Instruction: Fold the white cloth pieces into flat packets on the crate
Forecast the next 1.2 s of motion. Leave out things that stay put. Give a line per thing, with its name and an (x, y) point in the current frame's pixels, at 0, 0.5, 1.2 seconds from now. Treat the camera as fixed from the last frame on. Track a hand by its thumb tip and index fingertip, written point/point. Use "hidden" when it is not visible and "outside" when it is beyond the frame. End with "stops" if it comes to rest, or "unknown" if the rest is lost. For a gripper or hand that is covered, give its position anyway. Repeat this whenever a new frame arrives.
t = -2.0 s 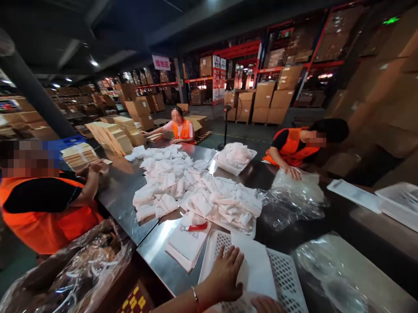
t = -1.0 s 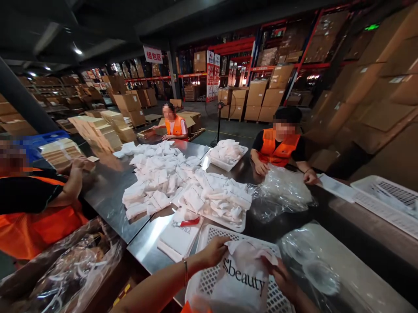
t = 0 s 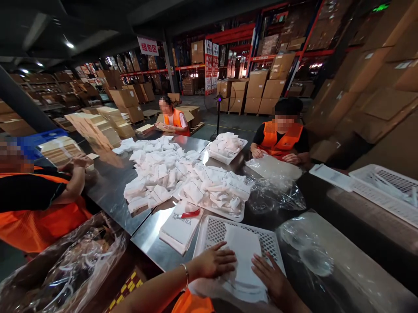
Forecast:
white cloth pouch: (242, 259) (243, 258) (243, 248)
left hand: (228, 271)/(234, 269) (227, 271)/(230, 268) (224, 239)/(225, 251)
right hand: (264, 279)/(251, 269) (266, 279)/(249, 267) (265, 256)/(260, 258)

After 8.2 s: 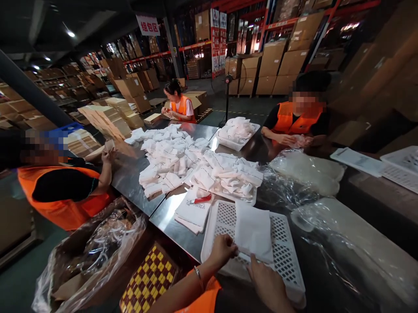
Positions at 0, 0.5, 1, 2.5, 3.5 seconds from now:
white cloth pouch: (253, 231) (253, 233) (255, 234) (256, 242) (256, 238)
left hand: (238, 247)/(233, 247) (241, 243)/(233, 247) (238, 245)/(235, 249) (229, 233)/(245, 226) (242, 256)/(250, 254)
right hand: (250, 260)/(247, 253) (238, 247)/(234, 250) (258, 262)/(254, 264) outside (277, 258)/(265, 250)

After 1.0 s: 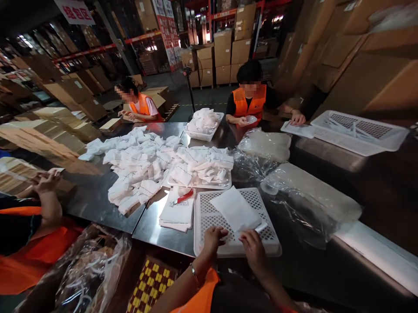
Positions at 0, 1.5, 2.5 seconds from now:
left hand: (224, 227)/(223, 231) (215, 218)/(227, 207) (229, 235)/(236, 230)
right hand: (242, 235)/(239, 238) (318, 260)/(316, 254) (256, 225)/(247, 222)

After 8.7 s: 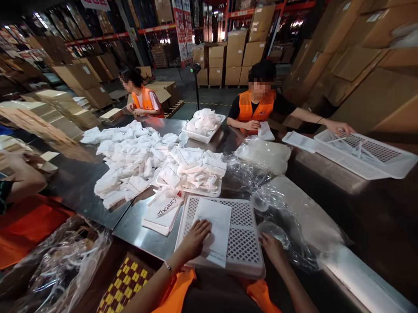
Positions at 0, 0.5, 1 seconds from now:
white cloth pouch: (212, 230) (213, 237) (224, 224)
round translucent plastic piece: (274, 234) (273, 232) (221, 257)
left hand: (198, 243)/(211, 231) (204, 246)/(203, 248) (214, 235)/(224, 224)
right hand: (264, 237)/(262, 236) (271, 241)/(266, 235) (231, 266)/(218, 265)

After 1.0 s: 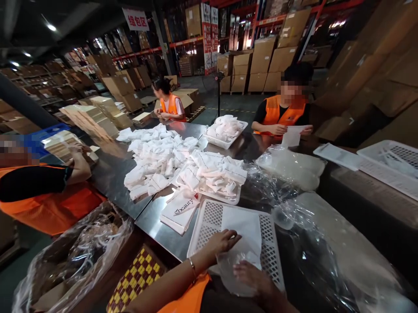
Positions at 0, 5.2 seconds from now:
white cloth pouch: (242, 235) (234, 258)
left hand: (229, 245)/(241, 234) (245, 246)/(252, 233)
right hand: (247, 282)/(232, 277) (259, 290)/(259, 276)

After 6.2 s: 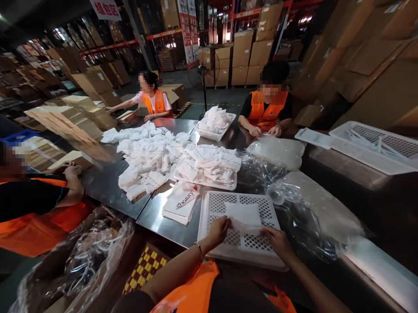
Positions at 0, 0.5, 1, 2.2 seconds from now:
white cloth pouch: (244, 219) (240, 218) (238, 218) (180, 162)
left hand: (228, 220)/(230, 228) (222, 212)/(226, 219) (217, 211)/(221, 211) (165, 174)/(170, 172)
right hand: (261, 229)/(257, 232) (257, 217)/(254, 224) (251, 213)/(252, 209) (250, 218)/(236, 219)

